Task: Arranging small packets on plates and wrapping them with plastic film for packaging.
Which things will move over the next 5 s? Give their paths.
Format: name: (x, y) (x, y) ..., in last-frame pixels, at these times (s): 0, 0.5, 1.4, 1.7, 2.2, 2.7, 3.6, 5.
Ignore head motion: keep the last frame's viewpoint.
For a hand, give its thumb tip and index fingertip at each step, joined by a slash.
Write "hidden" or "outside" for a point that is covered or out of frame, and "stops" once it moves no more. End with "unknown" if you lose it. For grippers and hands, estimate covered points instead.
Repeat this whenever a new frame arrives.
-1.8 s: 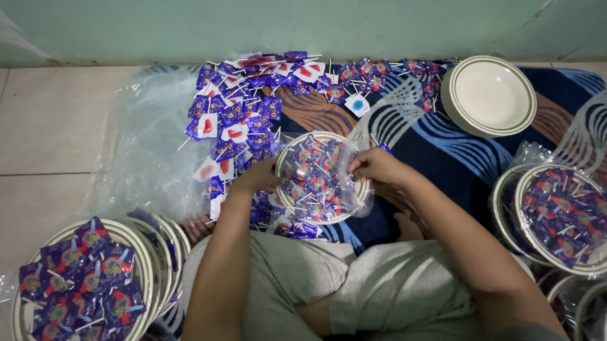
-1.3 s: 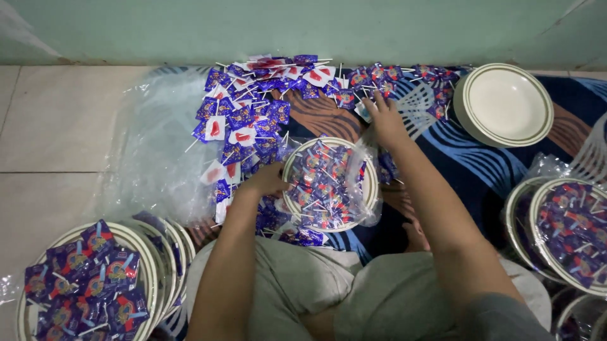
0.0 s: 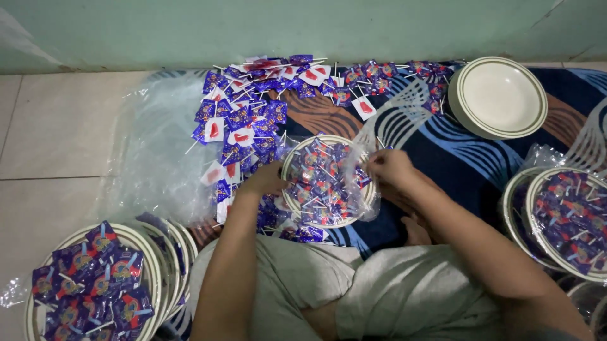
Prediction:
bagged plate filled with lollipops: (328, 181) (327, 182) (326, 181) (327, 181) (328, 180) (331, 181) (333, 198) (397, 153)
purple and red lollipop packet: hidden (386, 74) (363, 172) (350, 174) hidden hidden hidden hidden
left hand: (291, 186)/(285, 170) (295, 184)/(288, 169) (292, 186)/(284, 166) (292, 185)/(285, 166) (290, 181)/(284, 165) (325, 215)/(319, 216) (320, 243)/(324, 232) (299, 259)/(301, 254)
right hand: (366, 166)/(367, 163) (384, 101)/(384, 80) (376, 172)/(373, 162) (356, 169)/(357, 163) (377, 148)/(369, 134) (382, 181)/(381, 173) (381, 176)/(377, 184) (428, 164)/(429, 164)

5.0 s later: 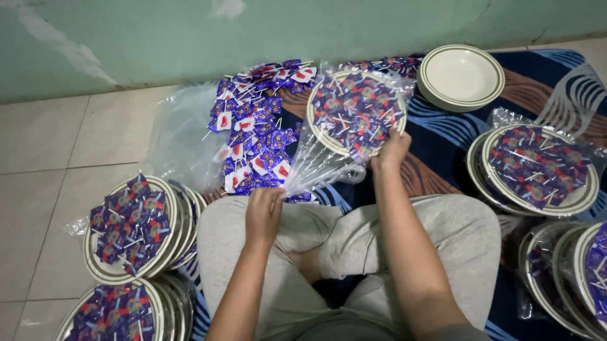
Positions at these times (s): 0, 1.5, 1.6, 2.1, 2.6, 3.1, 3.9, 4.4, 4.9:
bagged plate filled with lollipops: (357, 113) (373, 104) (368, 109) (381, 108) (372, 104) (378, 105) (315, 131) (286, 130) (311, 137)
left hand: (283, 196)/(283, 191) (365, 206)/(375, 192) (372, 176)/(386, 164) (369, 209)/(366, 220) (359, 188)/(362, 191) (372, 250)/(376, 230) (273, 137)/(295, 135) (264, 154)/(271, 152) (285, 157)/(292, 158)
right hand: (391, 127)/(394, 127) (404, 125)/(408, 126) (400, 126)/(404, 126) (407, 127)/(410, 127) (400, 120)/(404, 121) (405, 126)/(411, 115) (349, 131)/(354, 119) (333, 129)/(326, 150) (343, 133)/(334, 130)

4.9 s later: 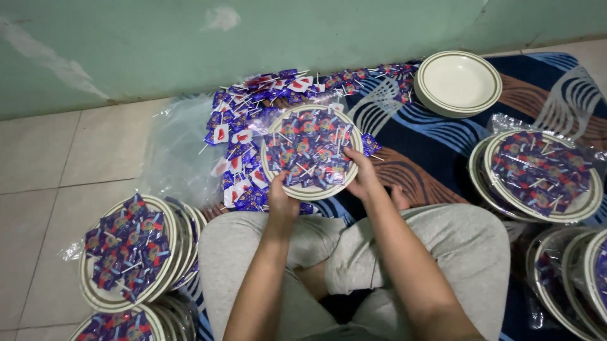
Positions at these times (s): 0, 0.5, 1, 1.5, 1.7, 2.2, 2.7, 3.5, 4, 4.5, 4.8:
bagged plate filled with lollipops: (311, 152) (304, 155) (364, 136) (554, 167) (552, 169) (541, 163) stops
cream plate with green rim lines: (459, 81) (459, 81) (459, 81) (459, 81) (459, 81) (459, 81) (457, 80) (347, 128) (327, 166) (349, 158) (346, 155)
purple lollipop packet with red candy: hidden hidden hidden hidden hidden hidden hidden hidden (364, 142) (331, 106) (286, 126)
left hand: (284, 171)/(291, 172) (275, 170)/(282, 169) (329, 148)/(332, 145) (513, 154)/(491, 140) (497, 156)/(487, 143) (422, 122)/(414, 121) (386, 130)/(384, 126) (303, 125)/(307, 129) (307, 179)/(300, 161) (315, 162)/(308, 151) (303, 165)/(300, 166)
right hand: (342, 146)/(333, 143) (333, 160)/(324, 149) (405, 123)/(399, 126) (589, 187)/(593, 189) (585, 190)/(606, 189) (510, 122)/(524, 109) (447, 100)/(480, 117) (373, 124)/(379, 114) (366, 156)/(358, 140) (320, 120)/(333, 88) (336, 126)/(334, 114)

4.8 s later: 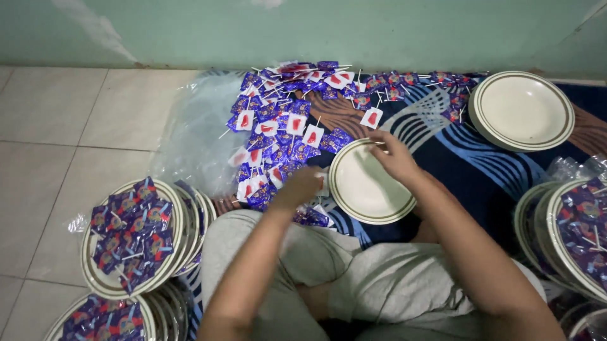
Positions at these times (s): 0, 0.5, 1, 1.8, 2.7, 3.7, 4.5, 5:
cream plate with green rim lines: (373, 181) (373, 181) (373, 181) (373, 181) (458, 149) (391, 217) (402, 198) (378, 163)
clear plastic bag: hidden (198, 133) (198, 136) (332, 135) (346, 135) (371, 137) (379, 144) (374, 168)
left hand: (324, 180)/(320, 178) (205, 185)/(204, 184) (212, 177)/(217, 176) (350, 207)/(356, 176) (323, 170)/(335, 151) (347, 181)/(351, 157) (342, 186)/(346, 166) (349, 201)/(339, 176)
right hand: (369, 146)/(369, 132) (380, 152)/(376, 143) (381, 156)/(378, 148) (375, 151)/(377, 137) (507, 143)/(515, 135) (408, 189)/(404, 166) (425, 172)/(430, 166) (415, 162)/(426, 150)

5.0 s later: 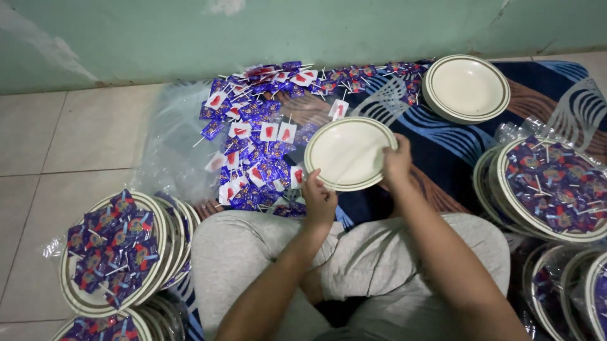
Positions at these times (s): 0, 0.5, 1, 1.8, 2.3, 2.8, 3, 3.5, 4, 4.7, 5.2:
cream plate with green rim lines: (351, 153) (324, 150) (329, 138) (329, 151) (330, 142) (329, 153) (329, 156) (342, 144) (327, 151) (210, 132) (215, 145)
clear plastic bag: (348, 156) (322, 155) (330, 151) (331, 161) (331, 155) (331, 164) (332, 165) (342, 155) (331, 159) (218, 133) (224, 143)
bunch of purple and white lollipop packets: (258, 178) (258, 178) (258, 178) (258, 178) (258, 178) (258, 178) (258, 178) (258, 178) (258, 178) (252, 171) (294, 140)
left hand: (329, 192)/(317, 169) (313, 174)/(313, 171) (282, 146)/(289, 157) (282, 152)/(290, 148) (304, 174)/(301, 172) (301, 164)/(292, 156) (290, 169)/(293, 167) (323, 181)/(319, 169) (315, 153)/(317, 150) (188, 146)/(186, 138) (202, 145)/(202, 139)
right hand: (384, 148)/(393, 136) (327, 174)/(325, 176) (374, 143)/(377, 142) (373, 147)/(371, 140) (361, 165)/(367, 158) (369, 147)/(370, 142) (374, 141)/(369, 148) (361, 167)/(370, 164) (359, 152)/(371, 149) (252, 204)/(229, 200) (278, 172)/(276, 151)

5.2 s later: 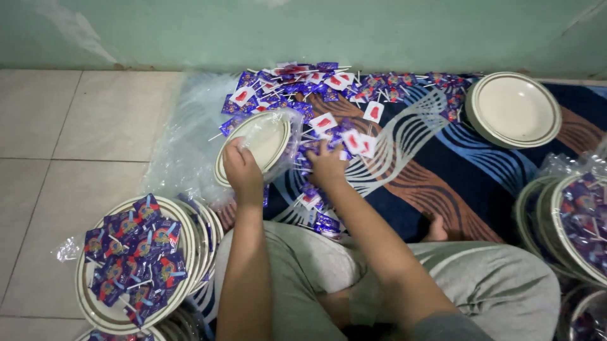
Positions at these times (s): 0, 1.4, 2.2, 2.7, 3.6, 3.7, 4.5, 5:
cream plate with green rim lines: (254, 149) (305, 166) (319, 171) (311, 166) (313, 171) (321, 173) stops
clear plastic bag: (264, 148) (315, 167) (328, 171) (320, 166) (321, 172) (331, 171) stops
bunch of purple and white lollipop packets: (337, 150) (396, 172) stops
purple lollipop packet: hidden (392, 186) (331, 173) (314, 160) (298, 162) (304, 166) stops
purple lollipop packet: hidden (354, 203) (354, 203) (348, 201) (363, 168) (351, 172) (328, 161) (328, 162)
left hand: (241, 148)/(241, 141) (331, 178)/(321, 175) (345, 187)/(336, 182) (329, 178)/(323, 174) (334, 173)/(329, 170) (341, 177)/(336, 172) (344, 176)/(337, 172) (349, 179)/(341, 174)
right hand: (309, 178)/(308, 155) (396, 185)/(401, 181) (359, 190)/(351, 184) (360, 210)/(362, 207) (388, 176)/(390, 177) (371, 179)/(374, 180) (407, 177)/(405, 175) (408, 179)/(408, 175)

